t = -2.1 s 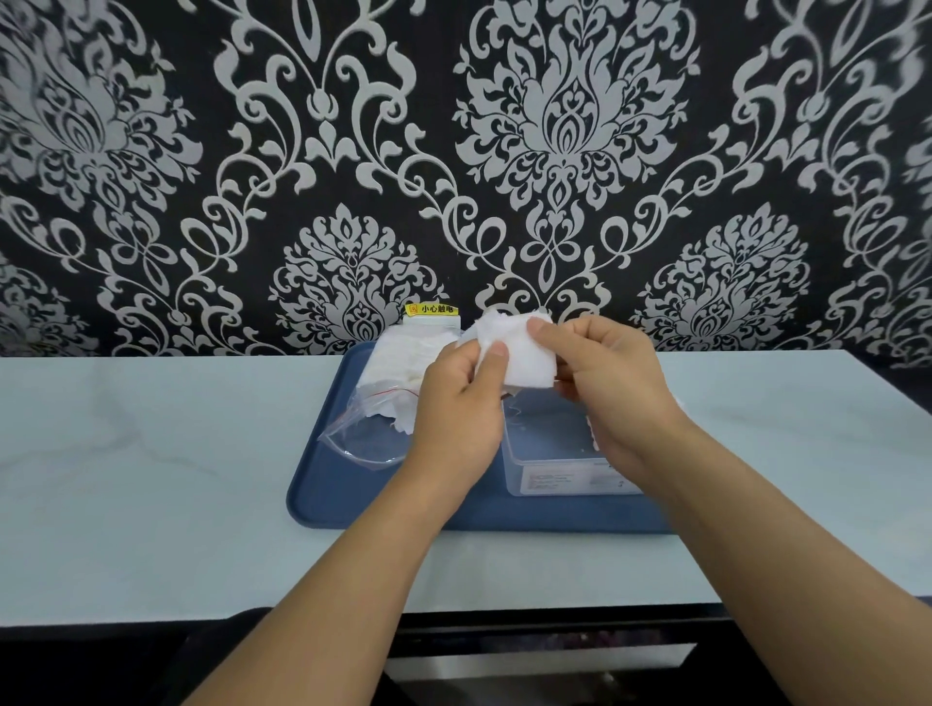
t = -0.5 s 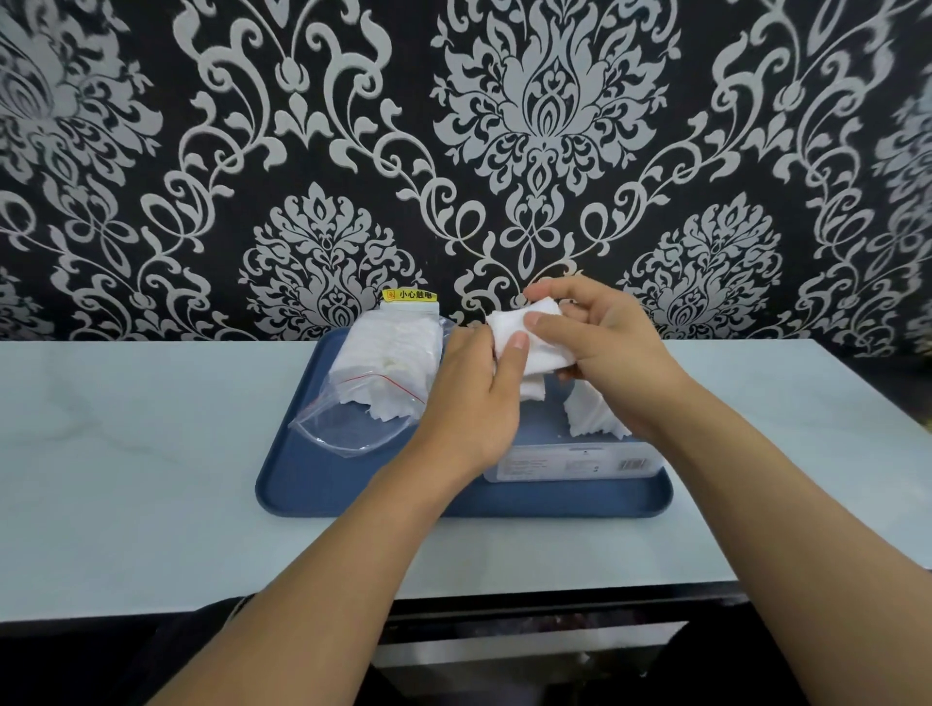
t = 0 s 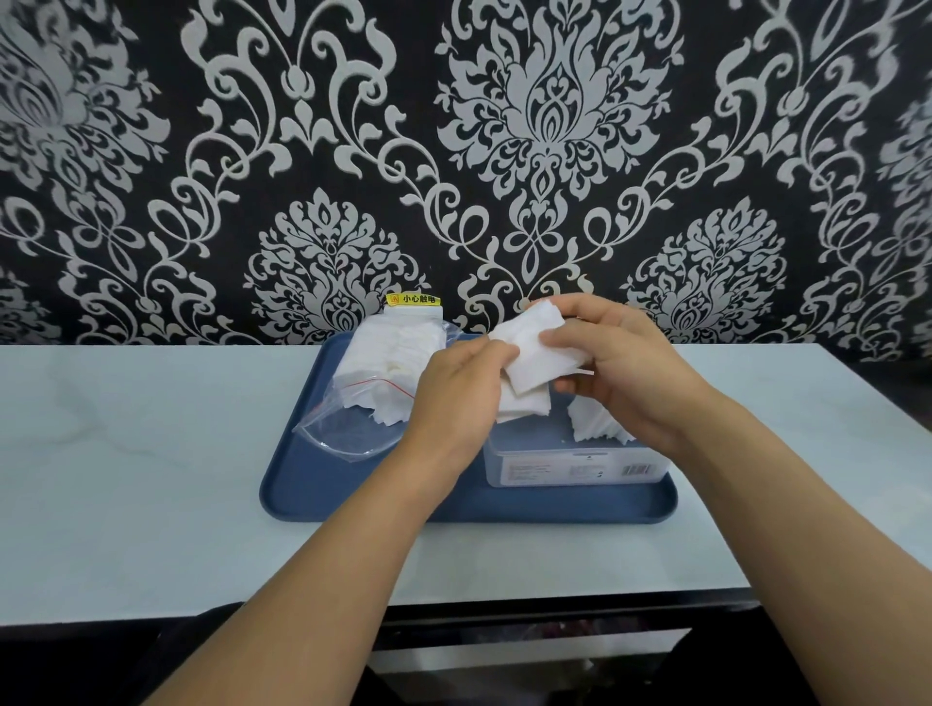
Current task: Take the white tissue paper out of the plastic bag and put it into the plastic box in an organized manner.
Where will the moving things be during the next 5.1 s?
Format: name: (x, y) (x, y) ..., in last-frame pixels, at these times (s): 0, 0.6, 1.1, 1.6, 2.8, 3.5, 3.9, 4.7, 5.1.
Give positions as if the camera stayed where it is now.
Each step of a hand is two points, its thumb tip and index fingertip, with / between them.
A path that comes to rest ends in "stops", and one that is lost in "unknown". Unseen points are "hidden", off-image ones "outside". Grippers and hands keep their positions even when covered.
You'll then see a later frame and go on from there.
small stack of white tissues: (539, 346) (572, 341) (569, 415) (564, 430) (561, 415) stops
small stack of white tissues: (521, 399) (500, 355) (486, 357) (484, 355) (509, 341) (524, 333) (517, 350) (508, 368) (526, 362)
left hand: (503, 346)/(514, 369) (508, 350)/(514, 341) (498, 355)/(477, 311) (498, 353)/(476, 314) (484, 321)/(506, 322) (469, 321)/(501, 317) (481, 340)/(519, 330) (498, 349)/(509, 340) (502, 344)/(523, 332)
right hand: (543, 333)/(525, 321) (568, 332)/(582, 350) (580, 383)/(596, 372) (564, 395)/(559, 405) (513, 369)/(523, 322) (548, 357)/(546, 321) (523, 366)/(513, 314) (517, 388)/(523, 360) (535, 377)/(528, 305)

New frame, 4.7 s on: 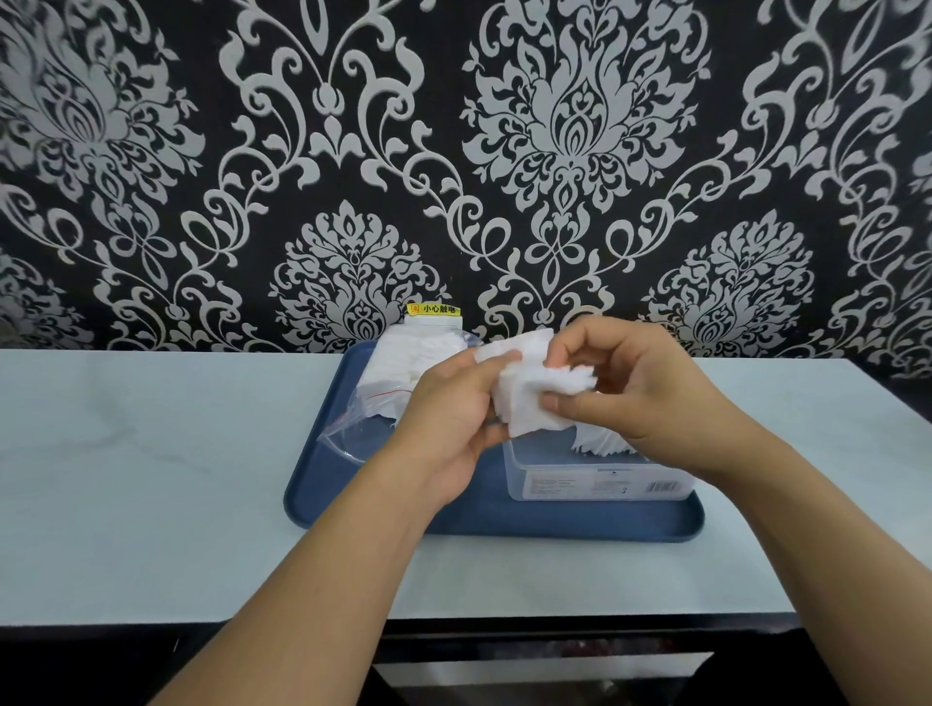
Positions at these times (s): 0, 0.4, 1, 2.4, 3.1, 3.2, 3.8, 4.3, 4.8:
clear zip bag of tissues: (387, 389) (387, 389) (387, 389) (387, 389) (387, 389) (387, 389) (404, 386) (399, 378) (406, 374)
small stack of white tissues: (536, 383) (554, 377) (552, 367) (561, 384) (585, 401) (582, 403) (563, 420) stops
left hand: (523, 362)/(533, 353) (527, 357)/(548, 346) (572, 358)/(571, 340) (556, 397)/(533, 333) (562, 433)/(566, 451) (561, 436)/(570, 454) (390, 416)/(369, 341) (396, 400)/(391, 351) (384, 402)/(394, 347)
right hand: (543, 402)/(549, 374) (561, 391)/(554, 319) (568, 291)/(546, 305) (565, 367)/(617, 384) (586, 422)/(592, 446) (587, 425)/(585, 448) (396, 462)/(385, 481) (470, 411)/(444, 376) (452, 402)/(436, 318)

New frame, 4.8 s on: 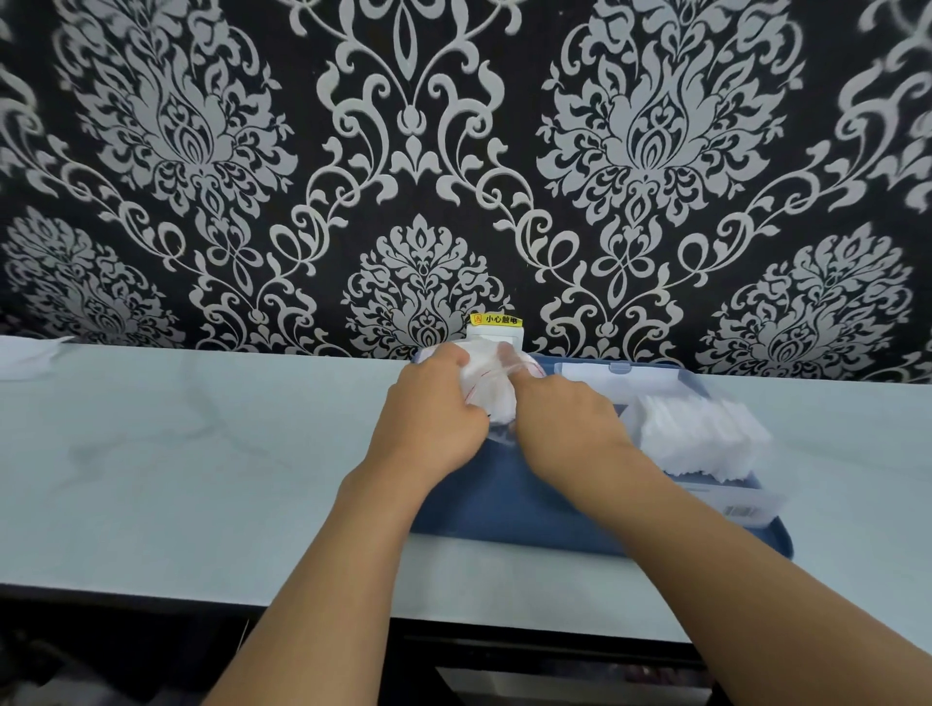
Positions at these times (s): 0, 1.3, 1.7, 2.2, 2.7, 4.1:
clear zip bag of tissues: (482, 383) (456, 384) (461, 388) (450, 392) stops
small stack of white tissues: hidden (473, 434) (552, 379) (594, 392) (595, 370) (579, 356)
left hand: (459, 410)/(467, 356) (419, 394)/(425, 361) (461, 379)/(450, 320) (634, 425)/(609, 384) (557, 377)/(574, 369) (543, 332)/(573, 338)
right hand: (521, 412)/(508, 329) (488, 437)/(470, 419) (551, 411)/(547, 367) (596, 414)/(586, 368) (605, 390)/(595, 343) (587, 380)/(615, 297)

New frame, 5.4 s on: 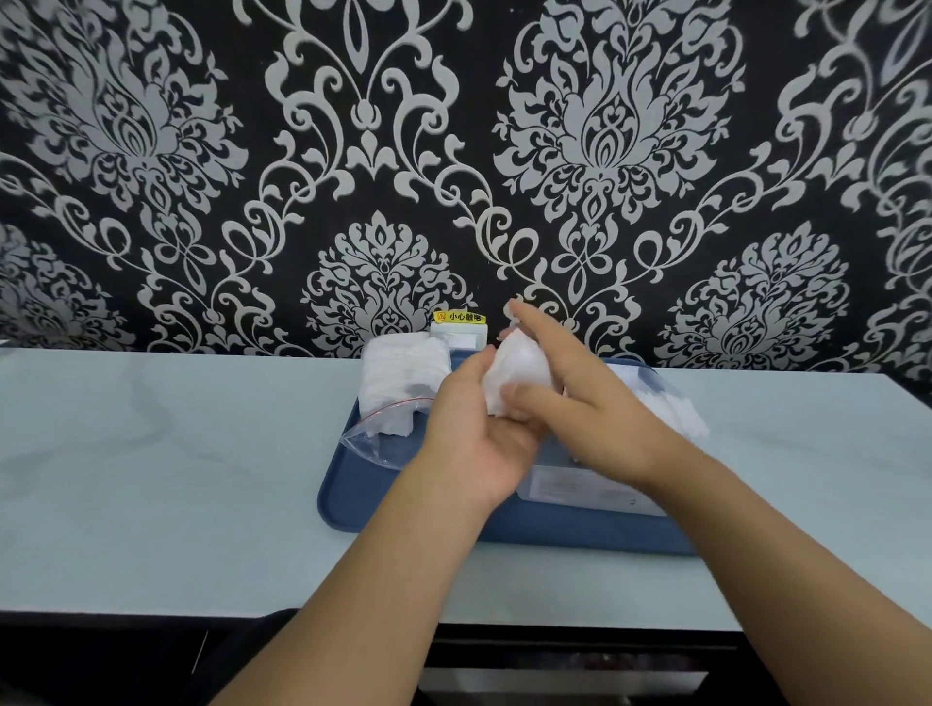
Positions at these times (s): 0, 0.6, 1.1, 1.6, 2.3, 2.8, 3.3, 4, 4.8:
small stack of white tissues: (518, 374) (579, 347) (573, 439) (574, 408) (566, 420) (564, 430) stops
small stack of white tissues: hidden hidden hidden hidden hidden hidden hidden (406, 435) (494, 345)
left hand: (507, 348)/(544, 346) (519, 351)/(509, 341) (548, 436)/(553, 413) (574, 443)/(550, 433) (560, 420)/(559, 407) (401, 419)/(389, 369) (371, 414)/(382, 377) (356, 402)/(382, 361) (480, 304)/(518, 318)
right hand: (504, 387)/(505, 309) (575, 343)/(594, 338) (564, 405)/(587, 377) (580, 438)/(574, 458) (573, 363)/(548, 368) (428, 449)/(421, 415) (400, 434)/(392, 397) (431, 447)/(389, 415) (512, 307)/(486, 321)

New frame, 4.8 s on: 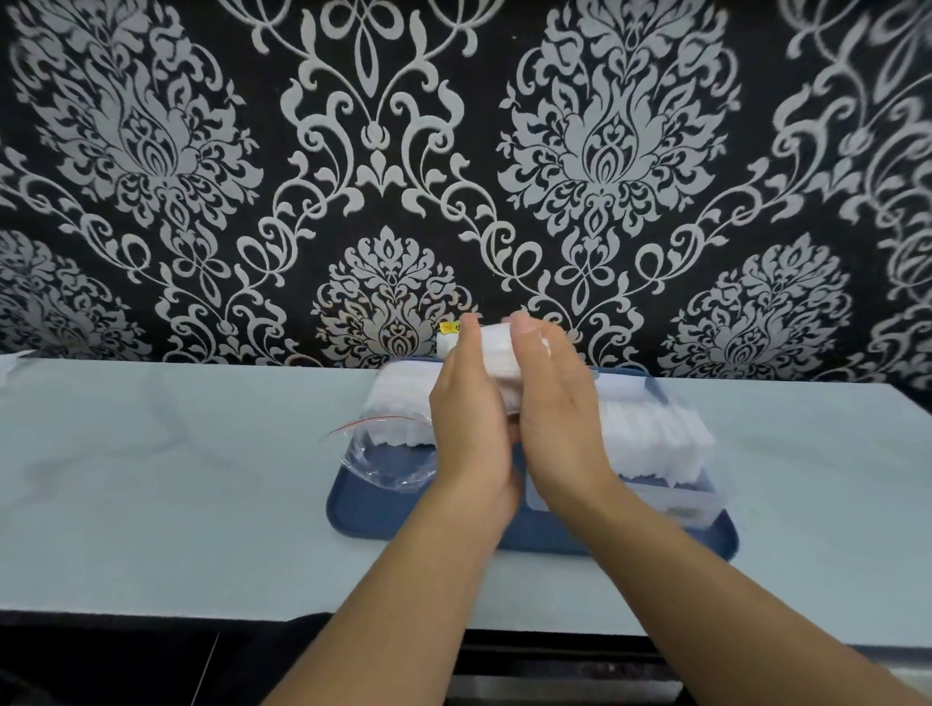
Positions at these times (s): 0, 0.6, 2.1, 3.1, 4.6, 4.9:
clear zip bag of tissues: (396, 418) (396, 418) (396, 418) (396, 418) (437, 433) (410, 410)
small stack of white tissues: (498, 357) (534, 375) (566, 385) (577, 446) (538, 446) (538, 446)
left hand: (484, 317)/(522, 331) (518, 361)/(542, 346) (524, 348)/(501, 326) (548, 435)/(543, 417) (444, 382)/(453, 367) (411, 453)/(395, 380)
right hand: (515, 321)/(490, 333) (544, 339)/(511, 335) (546, 366)/(555, 384) (542, 411)/(590, 428) (518, 380)/(494, 403) (423, 463)/(411, 474)

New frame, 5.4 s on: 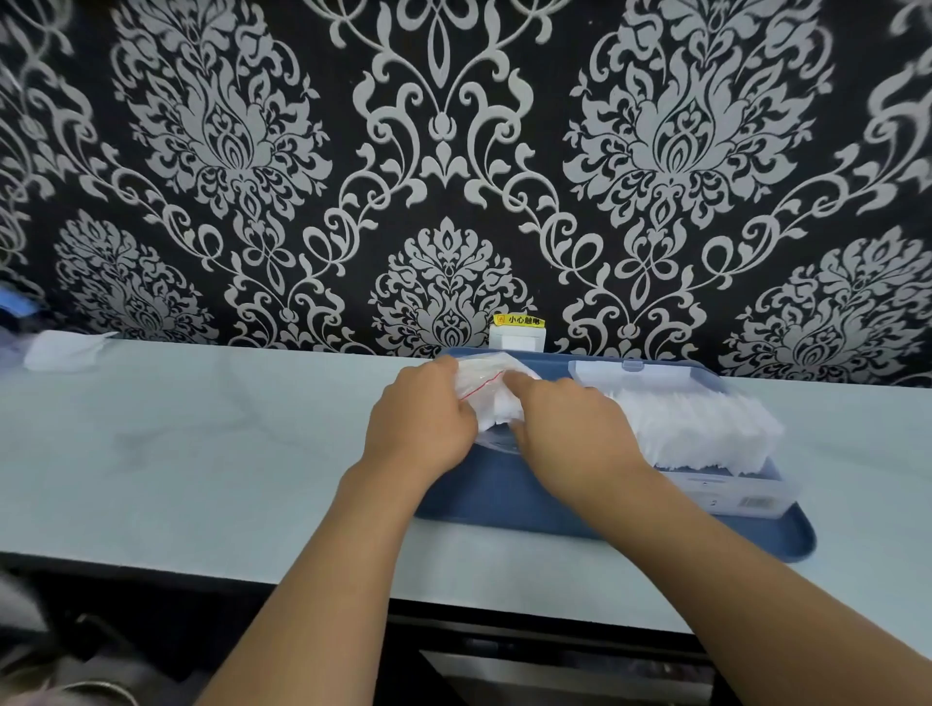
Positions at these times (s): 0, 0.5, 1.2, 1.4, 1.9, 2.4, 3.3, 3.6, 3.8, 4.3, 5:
clear zip bag of tissues: (491, 392) (498, 362) (521, 421) (516, 429) (517, 401) (518, 417) (516, 411) (524, 390) (539, 391) (535, 399) (530, 392)
left hand: (459, 401)/(458, 371) (488, 371)/(487, 332) (556, 366)/(538, 380) (549, 410)/(534, 400) (511, 404)/(517, 380) (502, 411)/(520, 395) (508, 409)/(516, 390) (522, 387)/(521, 372) (536, 387)/(531, 370) (526, 401)/(524, 374) (525, 401)/(512, 353)
right hand: (530, 415)/(513, 382) (528, 407)/(510, 336) (561, 401)/(535, 389) (564, 403)/(543, 402) (560, 378)/(543, 352) (561, 413)/(534, 371) (559, 416)/(531, 388) (561, 409)/(539, 356) (572, 406)/(549, 356) (575, 419)/(542, 369) (564, 422)/(541, 360)

